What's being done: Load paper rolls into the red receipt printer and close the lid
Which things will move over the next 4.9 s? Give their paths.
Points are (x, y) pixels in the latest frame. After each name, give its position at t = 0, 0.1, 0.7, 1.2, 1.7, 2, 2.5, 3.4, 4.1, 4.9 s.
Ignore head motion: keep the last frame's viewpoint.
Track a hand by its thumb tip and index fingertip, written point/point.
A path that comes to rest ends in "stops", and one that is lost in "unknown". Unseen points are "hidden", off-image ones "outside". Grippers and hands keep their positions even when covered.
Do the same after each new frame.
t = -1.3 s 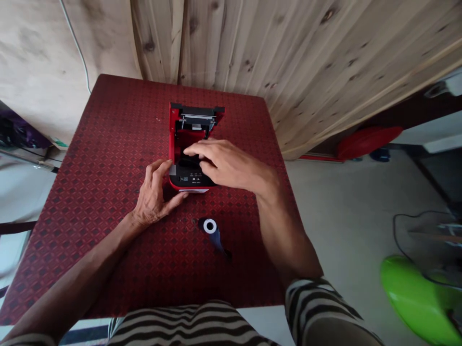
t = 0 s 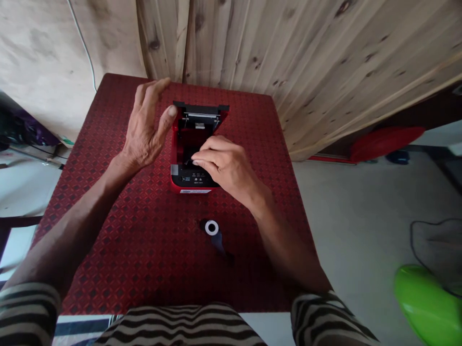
red and black receipt printer lid: (201, 115) (201, 117) (197, 143) (197, 144) (199, 116) stops
black paper roll with white ends: (191, 157) (191, 156) hidden hidden hidden hidden (199, 159) (186, 144) (248, 150) (248, 176)
left hand: (178, 115)/(171, 83) (184, 107)/(182, 85) (181, 167)/(191, 162) (185, 176)/(190, 164) (184, 194)/(183, 171) (185, 193)/(184, 172) (194, 193)/(177, 174) (189, 193)/(169, 159) (189, 193)/(172, 160) (194, 201)/(176, 159)
right hand: (195, 159)/(191, 168) (201, 161)/(193, 171) (210, 172)/(198, 176) (218, 179)/(204, 168) (220, 196)/(215, 188) (217, 197)/(212, 187) (216, 198)/(212, 186) (193, 150)/(186, 149) (232, 163)/(240, 138) (251, 196)/(256, 189)

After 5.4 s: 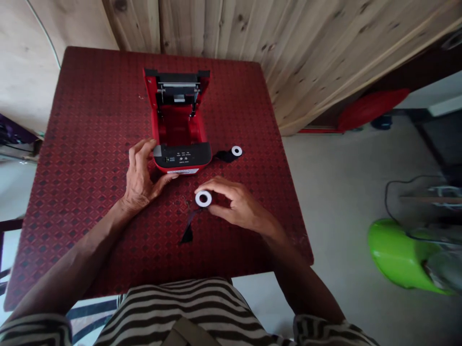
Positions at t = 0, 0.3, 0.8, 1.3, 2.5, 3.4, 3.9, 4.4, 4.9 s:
red and black receipt printer lid: (177, 86) (177, 86) (177, 86) (177, 86) (179, 114) (180, 88) stops
black paper roll with white ends: (203, 199) (180, 128) (173, 133) hidden hidden hidden hidden hidden (182, 135)
left hand: (179, 180)/(154, 141) (174, 175)/(154, 140) (176, 175)/(154, 139) (176, 174)/(155, 139) (166, 142)/(174, 127) (180, 177)/(163, 135) (168, 172)/(162, 145) (168, 170)/(164, 146) (170, 170)/(159, 148)
right hand: (206, 203)/(195, 194) (192, 134)/(178, 126) (185, 126)/(181, 135) unknown

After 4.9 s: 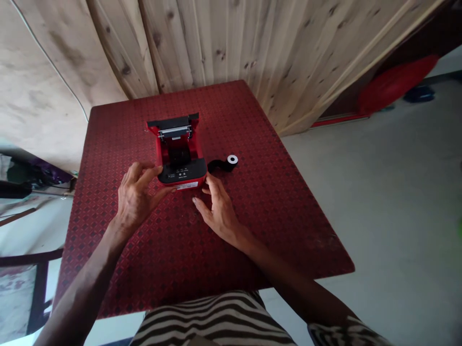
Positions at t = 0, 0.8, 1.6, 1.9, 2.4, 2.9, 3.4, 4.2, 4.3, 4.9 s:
black paper roll with white ends: (231, 161) (231, 161) (231, 161) (231, 161) (231, 161) (235, 161) (179, 156) stops
black paper roll with white ends: (179, 156) (175, 154) (180, 139) (217, 185) (213, 198) stops
left hand: (173, 186)/(162, 169) (183, 192)/(150, 159) (185, 191)/(157, 160) stops
right hand: (196, 197)/(202, 170) (176, 149)/(173, 154) (182, 149)/(176, 138) (214, 193)/(210, 180) (219, 203)/(218, 186) (231, 169)/(231, 158) (182, 171)/(182, 159) (183, 149)/(175, 155) stops

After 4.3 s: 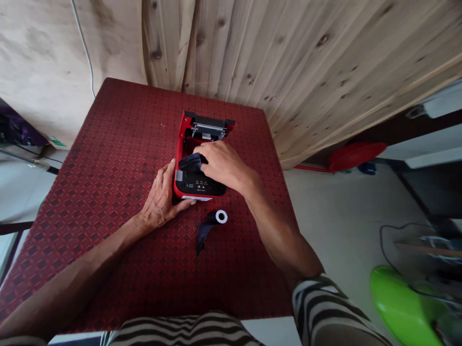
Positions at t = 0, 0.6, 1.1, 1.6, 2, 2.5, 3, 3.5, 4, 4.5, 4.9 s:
red and black receipt printer lid: (207, 126) (207, 126) (207, 126) (205, 146) (203, 149) (207, 125) stops
left hand: (195, 201)/(175, 159) (195, 200)/(175, 158) (184, 152)/(172, 111) (193, 165)/(198, 155) (195, 202)/(196, 165) (190, 199)/(186, 167) (186, 196)/(189, 172) (186, 194)/(189, 173) (188, 194)/(184, 175) (186, 198)/(180, 169) (185, 198)/(178, 168)
right hand: (205, 159)/(193, 160) (208, 159)/(194, 161) (214, 175)/(202, 182) (219, 182)/(206, 183) (218, 183)/(205, 184) (237, 195)/(232, 187) (229, 199)/(215, 192) (227, 200)/(216, 192) (226, 199)/(215, 192) (213, 161)/(201, 161) (198, 161)/(191, 163)

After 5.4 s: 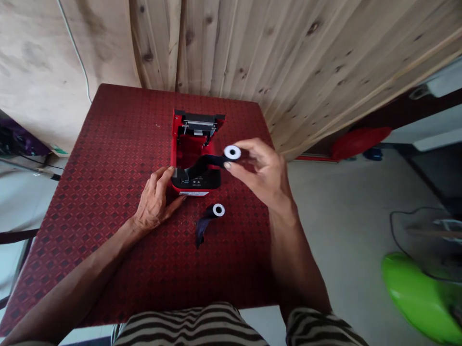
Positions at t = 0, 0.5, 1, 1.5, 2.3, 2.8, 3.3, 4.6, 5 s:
red and black receipt printer lid: (198, 124) (198, 124) (198, 124) (198, 124) (198, 124) (198, 124) (197, 146) (199, 122) (199, 122)
black paper roll with white ends: (231, 154) (243, 187) stops
black paper roll with white ends: (217, 210) (217, 210) (218, 210) (202, 159) (188, 159) (191, 165) hidden hidden hidden
left hand: (184, 196)/(172, 167) (187, 197)/(174, 166) (187, 199)/(175, 166) (184, 197)/(173, 167) (184, 197)/(173, 167) (181, 152)/(164, 110) (183, 174)/(192, 159) (184, 193)/(182, 171) (186, 191)/(184, 173)
right hand: (223, 165)/(225, 153) (237, 192)/(242, 184) (220, 216)/(217, 201) (212, 171)/(204, 160) (200, 157)/(188, 158) (204, 173)/(195, 179) (208, 180)/(199, 178) (214, 203)/(215, 193) (213, 203)/(216, 191)

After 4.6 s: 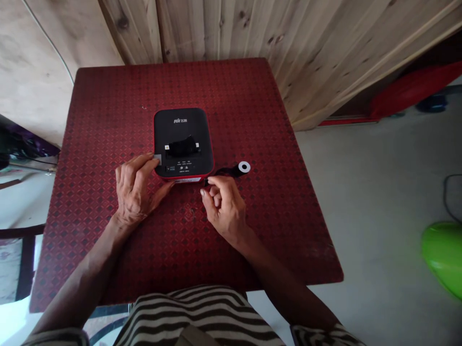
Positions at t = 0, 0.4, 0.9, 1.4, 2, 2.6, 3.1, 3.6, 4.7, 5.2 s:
black paper roll with white ends: (243, 168) (243, 168) (243, 168) (243, 168) (243, 168) (243, 168) (243, 168) (245, 171) (176, 147) (174, 147)
black paper roll with white ends: hidden hidden (180, 144) (180, 144) (174, 141) (200, 191) (200, 212) stops
left hand: (172, 183)/(162, 160) (172, 181)/(164, 162) (173, 181)/(162, 159) (183, 191)/(151, 153) (178, 186)/(154, 153) (178, 186)/(155, 153) (180, 187)/(155, 151) (181, 187)/(155, 151) (178, 186)/(155, 152) (133, 118)/(115, 77)
right hand: (205, 191)/(204, 180) (205, 190)/(206, 177) (213, 186)/(209, 175) (180, 138)/(175, 138) (180, 142)/(171, 133) (197, 204)/(188, 179) (207, 220)/(210, 195) (237, 175)/(239, 164) (184, 144)/(177, 149) (182, 162)/(177, 163)

